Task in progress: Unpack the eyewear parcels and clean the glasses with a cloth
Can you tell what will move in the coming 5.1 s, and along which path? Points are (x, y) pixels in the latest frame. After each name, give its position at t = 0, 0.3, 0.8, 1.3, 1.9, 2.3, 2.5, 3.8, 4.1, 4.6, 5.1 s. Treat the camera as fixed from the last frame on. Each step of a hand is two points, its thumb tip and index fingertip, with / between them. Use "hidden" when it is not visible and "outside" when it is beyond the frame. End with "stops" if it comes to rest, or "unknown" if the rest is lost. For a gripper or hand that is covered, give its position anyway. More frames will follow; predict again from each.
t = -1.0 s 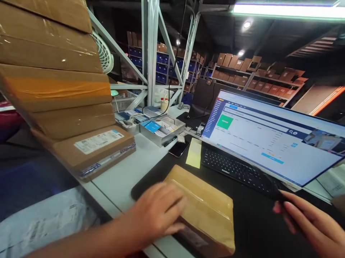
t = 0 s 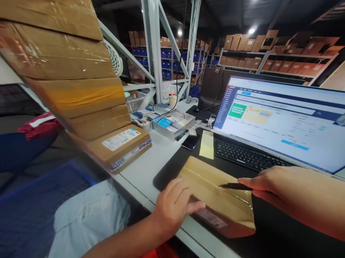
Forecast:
small brown cardboard parcel: (217, 197) (218, 198) (218, 197) (223, 194) (221, 197) (220, 198) (214, 200) (217, 204) (207, 187) (199, 180) (202, 179)
black utility knife: (238, 171) (217, 168) (213, 175) (295, 215) (228, 163) (230, 161) (232, 160) (267, 194) (281, 190) (253, 237) (222, 227)
eyewear box sleeve with goggles print: hidden hidden hidden hidden hidden (214, 193) (214, 193) (210, 194) (207, 178) (197, 171) (199, 172)
left hand: (205, 205)/(195, 194) (210, 207)/(198, 196) (211, 207)/(196, 196) (226, 205)/(209, 183) (219, 211)/(207, 186) (224, 219)/(204, 201) (206, 238)/(205, 210) (222, 175)/(223, 169) (208, 163)/(213, 148) (192, 166)/(184, 144) (193, 166)/(185, 144)

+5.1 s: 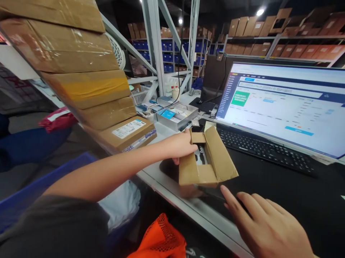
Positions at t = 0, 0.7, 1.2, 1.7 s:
small brown cardboard parcel: (204, 161) (197, 160) (193, 159) (196, 154)
black utility knife: (220, 197) (230, 183) outside outside
eyewear box sleeve with goggles print: (201, 156) (194, 155) (191, 155) (193, 153)
right hand: (237, 209)/(226, 188) (254, 196)/(242, 180) (341, 180)/(338, 185) (337, 151)/(327, 144)

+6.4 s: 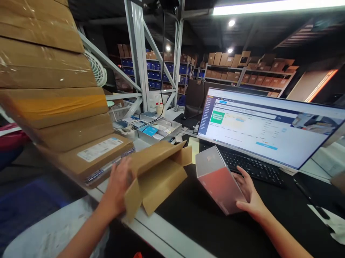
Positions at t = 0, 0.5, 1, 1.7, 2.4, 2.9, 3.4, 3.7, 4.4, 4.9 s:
small brown cardboard parcel: (157, 174) (134, 152) (156, 148) stops
eyewear box sleeve with goggles print: (220, 181) (223, 179) (226, 189) (233, 202) (225, 192) (217, 184) (194, 166) (201, 165) (203, 167) (201, 161)
silver inner box tray: hidden hidden hidden hidden hidden (271, 203) (264, 200) (267, 201) (255, 232) (258, 248)
left hand: (137, 182)/(131, 165) (144, 166)/(116, 160) (218, 220)/(207, 170) (218, 207)/(239, 183) (213, 199)/(223, 170) (203, 190)/(214, 170) (190, 162)/(191, 140) (205, 174)/(215, 144) (204, 169)/(219, 137) (228, 251)/(251, 218)
right hand: (239, 201)/(237, 168) (244, 199)/(239, 168) (245, 237)/(226, 177) (269, 210)/(263, 217) (259, 205)/(262, 212) (288, 207)/(293, 214) (303, 231)/(296, 199) (286, 220)/(288, 191) outside outside

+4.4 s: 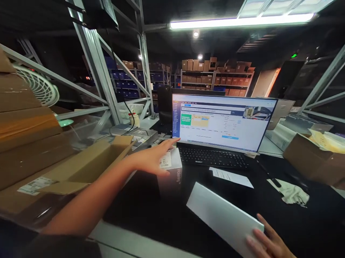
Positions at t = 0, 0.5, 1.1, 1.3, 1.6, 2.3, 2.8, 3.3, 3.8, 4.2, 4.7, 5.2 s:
silver inner box tray: (225, 219) (222, 232) (221, 224) (221, 223) (221, 221) (218, 221) (217, 220) (215, 218) (213, 212) (213, 217) (213, 220) (216, 211)
black zippered glasses case: (229, 189) (229, 189) (229, 189) (229, 189) (229, 189) (229, 189) (229, 189) (229, 189) (229, 189) (229, 189) (229, 189) (232, 178)
white product card: (241, 181) (241, 181) (237, 177) (237, 175) (240, 165) (223, 227) (223, 226) (222, 228) (219, 223) (219, 234) (224, 240) (217, 226)
white paper tag: (221, 174) (221, 174) (221, 174) (221, 174) (221, 174) (221, 174) (220, 172) (230, 176) (227, 171) (215, 210) (217, 226) (218, 214)
left hand: (167, 172)/(179, 139) (190, 245)/(209, 206) (197, 236)/(192, 226) (196, 233)/(191, 225) (196, 230)/(189, 228) (195, 228)/(190, 230) (196, 231)/(191, 228) (195, 233)/(185, 231) (191, 222)/(183, 230) (192, 228)/(188, 226) (192, 233)/(192, 237) (199, 226)/(192, 229)
right hand: (249, 255)/(244, 246) outside (248, 187)/(230, 177) (244, 181)/(232, 176) (239, 166)/(238, 166) (230, 175)/(217, 169) (231, 172)/(221, 167) (213, 170)/(204, 172) (221, 163)/(226, 166) (237, 227)/(218, 219) (259, 210)/(243, 200) (240, 178)/(235, 168)

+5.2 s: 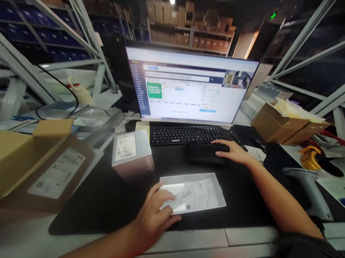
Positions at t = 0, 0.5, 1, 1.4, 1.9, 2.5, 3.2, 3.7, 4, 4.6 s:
silver inner box tray: (192, 193) (198, 155) (218, 155) stops
black zippered glasses case: (208, 153) (228, 126) (187, 161) (190, 159) (228, 187) (216, 186) (204, 165) (199, 157) (200, 172) (195, 202)
white paper tag: (194, 192) (200, 157) hidden hidden hidden hidden hidden hidden hidden hidden
glasses in a translucent bag: hidden hidden hidden hidden hidden hidden hidden (192, 152) (196, 161) (195, 182)
left hand: (175, 210)/(168, 216) (187, 163)/(186, 163) (194, 171)/(184, 153) (192, 159)/(185, 147) (223, 209)/(222, 167) (222, 200)/(209, 164) (197, 147)/(193, 144) (184, 145)/(192, 145) (200, 170)/(195, 161) (211, 212)/(197, 189)
right hand: (216, 154)/(211, 143) (246, 131)/(235, 128) (207, 197)/(198, 155) (202, 188)/(200, 181) (245, 178)/(229, 160) (243, 203)/(236, 212) (220, 215)/(222, 226) unknown

